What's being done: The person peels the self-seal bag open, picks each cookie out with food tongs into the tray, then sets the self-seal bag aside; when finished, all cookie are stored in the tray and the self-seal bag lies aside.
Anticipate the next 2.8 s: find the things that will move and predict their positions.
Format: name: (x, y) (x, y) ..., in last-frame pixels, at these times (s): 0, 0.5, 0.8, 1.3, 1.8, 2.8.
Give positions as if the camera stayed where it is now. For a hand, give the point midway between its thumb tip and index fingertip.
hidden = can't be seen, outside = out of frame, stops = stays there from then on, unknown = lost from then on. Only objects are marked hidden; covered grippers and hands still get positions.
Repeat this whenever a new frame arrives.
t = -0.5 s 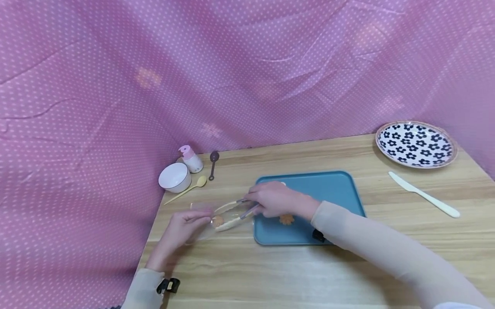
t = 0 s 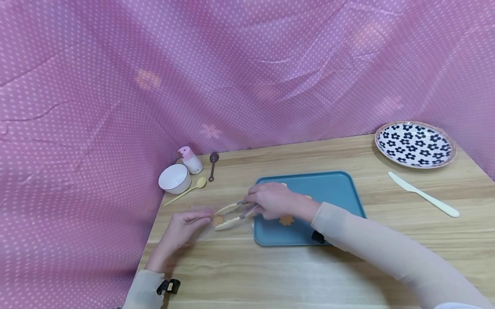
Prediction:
yellow-tipped metal food tongs: (243, 211) (256, 201) (296, 190) (350, 187) (351, 187) hidden
round golden cookie: (218, 221) (231, 210) (266, 195) (314, 185) stops
right hand: (246, 207) (263, 198) (304, 189) (353, 187) (356, 187) unknown

